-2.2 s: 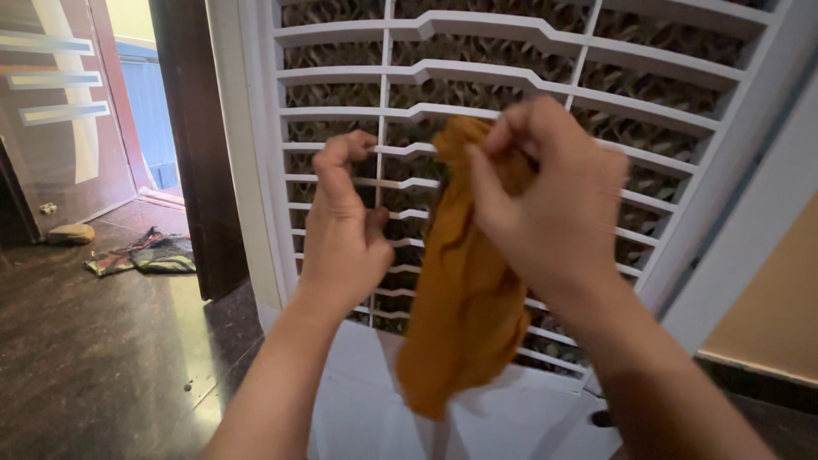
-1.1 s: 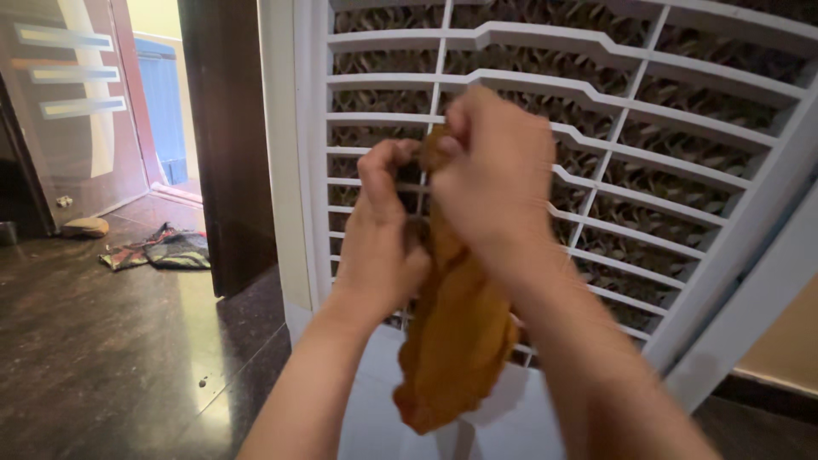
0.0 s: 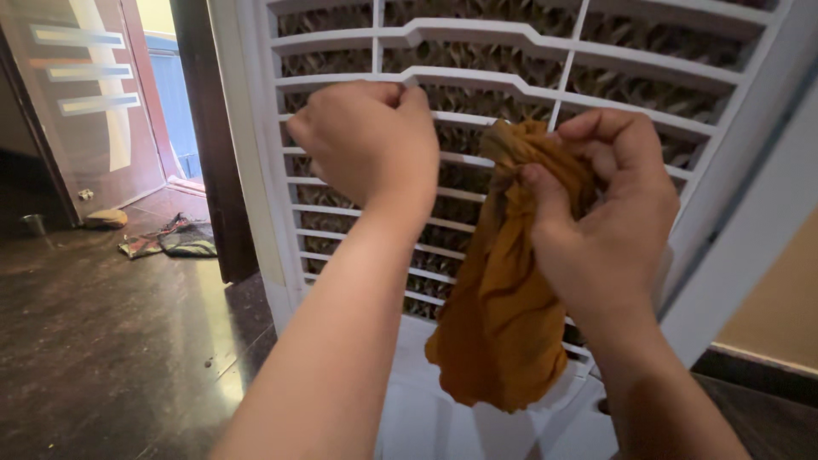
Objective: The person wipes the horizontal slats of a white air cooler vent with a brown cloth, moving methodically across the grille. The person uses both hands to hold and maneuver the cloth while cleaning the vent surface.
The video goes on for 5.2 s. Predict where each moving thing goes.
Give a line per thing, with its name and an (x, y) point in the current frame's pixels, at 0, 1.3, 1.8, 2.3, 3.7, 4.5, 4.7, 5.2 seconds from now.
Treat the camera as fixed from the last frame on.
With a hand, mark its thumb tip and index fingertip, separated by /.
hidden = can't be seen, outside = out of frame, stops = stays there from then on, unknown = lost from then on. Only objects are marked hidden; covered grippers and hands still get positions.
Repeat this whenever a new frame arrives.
brown cloth: (509, 271) (501, 289) (479, 304) (469, 301) (467, 320) (492, 310) (501, 303) (501, 317)
left hand: (409, 95)/(410, 124) (356, 121)/(357, 120) (265, 65)/(282, 78) outside/(230, 14) (288, 109)/(289, 126) (419, 104)/(411, 112) (415, 90)/(409, 109) (430, 95)/(430, 114)
right hand: (534, 166)/(567, 142) (531, 190)/(573, 151) (515, 197)/(556, 152) (497, 204)/(539, 158) (494, 214)/(510, 191) (516, 208)/(555, 165) (519, 202)/(559, 159) (523, 209)/(570, 167)

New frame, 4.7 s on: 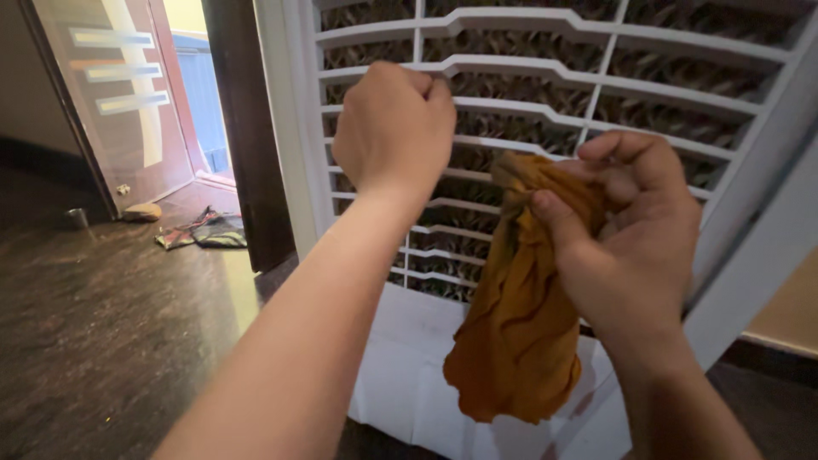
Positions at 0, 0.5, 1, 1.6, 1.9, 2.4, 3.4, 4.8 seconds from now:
brown cloth: (524, 291) (524, 304) (532, 304) (530, 315) (519, 318) (517, 271) (445, 298) (453, 257)
left hand: (441, 84)/(435, 104) (455, 90)/(455, 108) (449, 83)/(455, 111) (405, 132)/(412, 123) (315, 134)/(304, 111) (427, 179)/(390, 109) (394, 219)/(352, 94) (394, 98)/(388, 104)
right hand: (543, 194)/(585, 152) (547, 201)/(595, 159) (551, 211)/(602, 164) (552, 212)/(597, 167) (543, 217)/(585, 172) (532, 113)/(540, 97) (447, 96)/(445, 98) (498, 83)/(503, 77)

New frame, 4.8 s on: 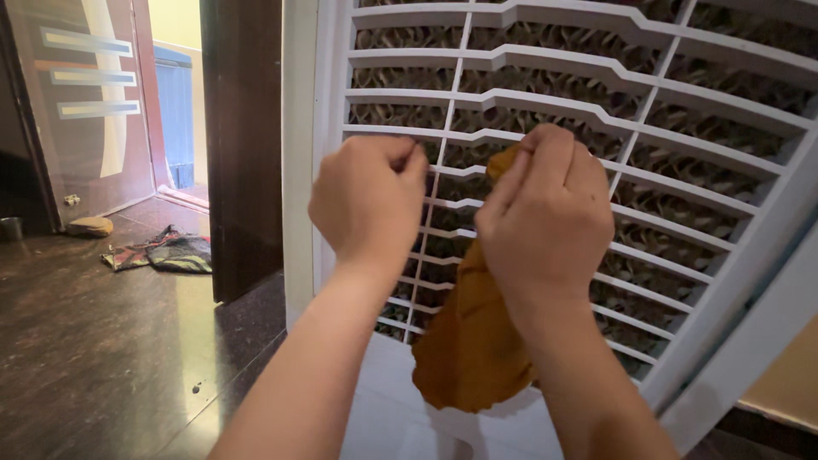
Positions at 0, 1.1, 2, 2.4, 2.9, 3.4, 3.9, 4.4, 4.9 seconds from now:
left hand: (418, 150)/(410, 155) (422, 151)/(412, 162) (425, 145)/(418, 151) (420, 150)/(419, 152) (414, 147)/(407, 162) (390, 154)/(398, 161) (345, 137)/(363, 149) (272, 166)/(264, 146) (302, 178)/(315, 155)
right hand: (526, 152)/(532, 147) (529, 153)/(538, 148) (532, 155)/(537, 146) (537, 154)/(542, 144) (531, 151)/(539, 148) (526, 152)/(536, 149) (528, 158)/(534, 153) (523, 169)/(536, 161) (531, 163)/(544, 154)

